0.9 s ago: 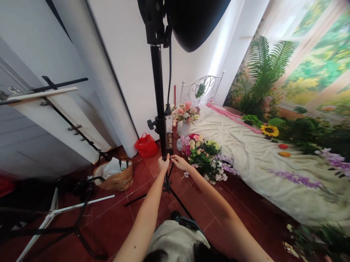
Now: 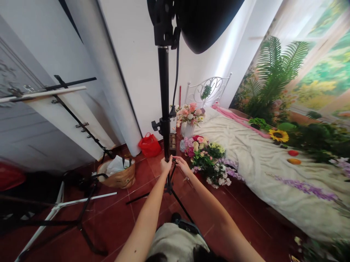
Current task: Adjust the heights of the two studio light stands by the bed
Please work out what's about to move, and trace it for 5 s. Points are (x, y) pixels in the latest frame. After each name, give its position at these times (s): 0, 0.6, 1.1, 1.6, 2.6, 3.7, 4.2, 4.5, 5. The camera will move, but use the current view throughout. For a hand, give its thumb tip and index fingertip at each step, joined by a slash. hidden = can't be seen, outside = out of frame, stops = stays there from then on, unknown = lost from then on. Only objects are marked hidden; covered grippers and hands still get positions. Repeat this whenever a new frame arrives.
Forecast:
left hand: (172, 156)/(171, 160) (172, 156)/(171, 157) (172, 156)/(172, 158) (172, 156)/(171, 157) (172, 157)/(171, 158) (173, 158)/(170, 159) (175, 243)/(171, 248) outside outside
right hand: (177, 160)/(175, 157) (173, 156)/(174, 158) (176, 162)/(174, 158) (175, 158)/(174, 161) (175, 163)/(173, 159) (183, 167)/(182, 170) unknown

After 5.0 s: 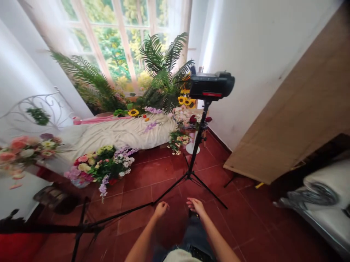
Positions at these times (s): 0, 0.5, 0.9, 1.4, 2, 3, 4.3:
light stand with black ZHEYU LED light: (198, 138) (198, 138) (202, 127) (201, 126) (201, 126) (201, 125) (203, 113)
left hand: (168, 204)/(168, 208) (204, 143)/(202, 141) (208, 129)/(203, 127) (208, 129)/(205, 128) (208, 130)/(205, 129) (205, 132)/(204, 130) (207, 129)/(205, 130)
right hand: (190, 199)/(188, 200) (213, 145)/(209, 146) (209, 134)/(212, 137) (209, 134)/(212, 138) (210, 133)/(208, 137) (202, 125)/(202, 121) (204, 109)/(205, 112)

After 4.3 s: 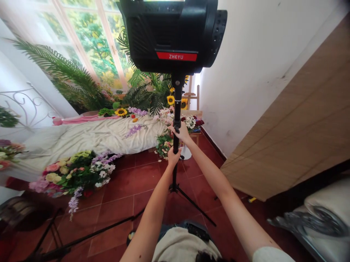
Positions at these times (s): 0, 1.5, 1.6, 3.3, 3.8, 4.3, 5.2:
right hand: (168, 126)/(171, 129) (169, 123)/(172, 125) (169, 123)/(173, 125) (186, 155)/(183, 161) (183, 154)/(184, 161) (182, 156)/(183, 158) (183, 152)/(181, 160)

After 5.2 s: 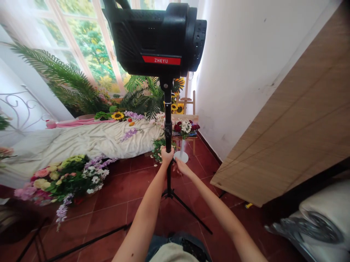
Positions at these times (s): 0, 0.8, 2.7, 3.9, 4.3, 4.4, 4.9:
left hand: (173, 148)/(173, 151) (173, 148)/(173, 152) outside unknown

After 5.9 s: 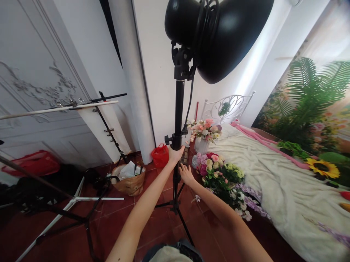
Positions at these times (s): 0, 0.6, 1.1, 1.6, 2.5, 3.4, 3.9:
light stand with black dome reflector lamp: (177, 140) (177, 141) (176, 141) (177, 144) (176, 148) (176, 164) (176, 166)
left hand: (183, 146)/(181, 148) (183, 146)/(181, 149) (183, 146)/(181, 149) (183, 148)/(181, 151) (183, 150)/(180, 152) (182, 168)/(179, 167) (182, 168)/(180, 169)
right hand: (182, 174)/(178, 168) (183, 179)/(180, 175) (184, 177)/(180, 171) (172, 176)/(176, 171) (172, 174)/(176, 173) unknown

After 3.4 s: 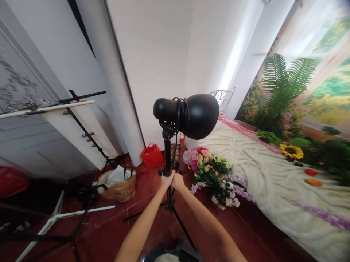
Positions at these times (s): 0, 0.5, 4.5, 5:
light stand with black dome reflector lamp: (168, 170) (167, 172) (196, 233) (196, 233)
left hand: (175, 171)/(171, 171) (174, 172)/(173, 173) outside unknown

